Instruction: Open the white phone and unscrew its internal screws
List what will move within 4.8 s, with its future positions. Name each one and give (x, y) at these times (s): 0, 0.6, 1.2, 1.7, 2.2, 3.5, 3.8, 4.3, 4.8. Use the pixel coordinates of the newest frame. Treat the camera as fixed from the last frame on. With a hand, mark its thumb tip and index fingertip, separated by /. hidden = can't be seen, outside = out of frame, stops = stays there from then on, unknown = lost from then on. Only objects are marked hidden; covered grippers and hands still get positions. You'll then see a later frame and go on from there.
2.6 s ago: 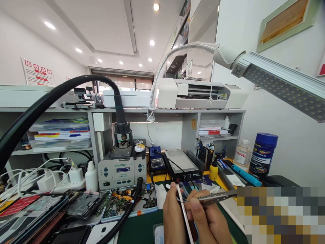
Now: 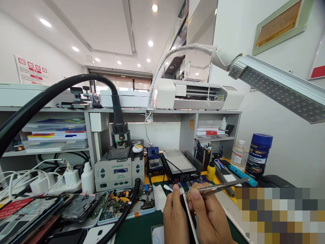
left hand: (178, 181)/(186, 200) (175, 180)/(182, 188) (173, 181)/(183, 189) (173, 180)/(184, 189) (174, 179)/(185, 190) (177, 179)/(188, 194) (177, 183)/(188, 197) (176, 188)/(186, 198) (175, 185)/(184, 195)
right hand: (197, 190)/(190, 207) (195, 194)/(187, 209) (194, 195)/(187, 213) (194, 196)/(187, 213) (193, 196)/(187, 211) (196, 187)/(188, 202) stops

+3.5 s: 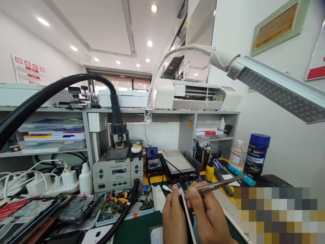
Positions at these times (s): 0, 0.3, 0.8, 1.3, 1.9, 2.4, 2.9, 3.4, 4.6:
metal tweezers: (214, 186) (215, 186) (214, 186) (215, 186) (214, 190) (213, 193) (213, 194) (213, 193) (215, 186)
left hand: (176, 179)/(187, 194) (176, 184)/(187, 197) (175, 188)/(185, 198) (174, 185)/(182, 195) (173, 181)/(185, 193) (172, 180)/(184, 193) (170, 184)/(184, 192) (170, 185)/(184, 191) (175, 189)/(186, 197)
right hand: (194, 188)/(187, 202) (194, 188)/(188, 203) (194, 187)/(187, 202) (194, 188)/(187, 202) (192, 193)/(185, 208) (191, 195)/(185, 209) (190, 196)/(185, 211) (191, 196)/(185, 211) (194, 188)/(187, 201)

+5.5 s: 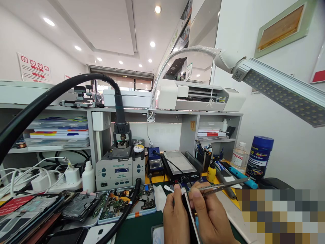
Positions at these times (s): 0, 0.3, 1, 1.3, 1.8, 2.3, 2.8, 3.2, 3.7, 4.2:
metal tweezers: (218, 187) (217, 190) (215, 193) (216, 194) (216, 194) (216, 193) (216, 193) (215, 192) (215, 191) (216, 186)
left hand: (177, 188)/(186, 196) (175, 188)/(185, 193) (173, 186)/(185, 195) (175, 182)/(185, 195) (175, 179)/(187, 194) (175, 181)/(185, 190) (176, 180)/(186, 191) (176, 181)/(184, 188) (175, 185)/(186, 189) (179, 185)/(189, 198)
right hand: (197, 189)/(190, 204) (195, 192)/(189, 207) (195, 195)/(188, 209) (194, 196)/(188, 209) (194, 197)/(189, 211) (194, 197)/(189, 212) (195, 197)/(189, 213) (195, 196)/(189, 212) (195, 194)/(189, 209) (196, 188)/(189, 202)

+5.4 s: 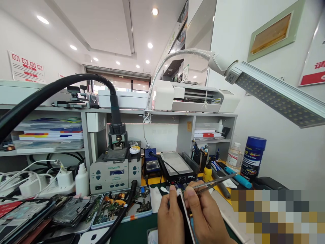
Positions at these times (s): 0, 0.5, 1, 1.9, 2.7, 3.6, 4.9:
metal tweezers: (208, 185) (208, 186) (208, 189) (207, 193) stops
right hand: (190, 186)/(184, 200) (190, 188)/(183, 201) (189, 193)/(182, 206) (187, 199)/(184, 213) (187, 201)/(185, 217) (188, 200)/(185, 217) (188, 200)/(182, 209)

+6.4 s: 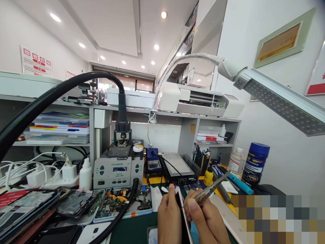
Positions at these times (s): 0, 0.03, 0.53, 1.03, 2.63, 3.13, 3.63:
white phone: (184, 216) (184, 216) (184, 216) (184, 216) hidden (158, 218) (166, 212)
metal tweezers: (207, 192) (207, 192) (207, 192) (207, 192) (177, 188) (184, 202) (184, 202)
right hand: (190, 200)/(186, 216) (190, 200)/(187, 216) (191, 199)/(186, 215) (191, 198)/(187, 215) (184, 197)/(186, 194) (184, 192)/(184, 185) (181, 240)/(192, 234)

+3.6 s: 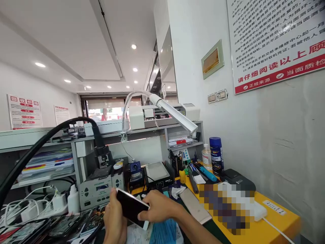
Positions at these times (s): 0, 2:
right hand: (140, 223)/(149, 218) (160, 191)/(162, 195)

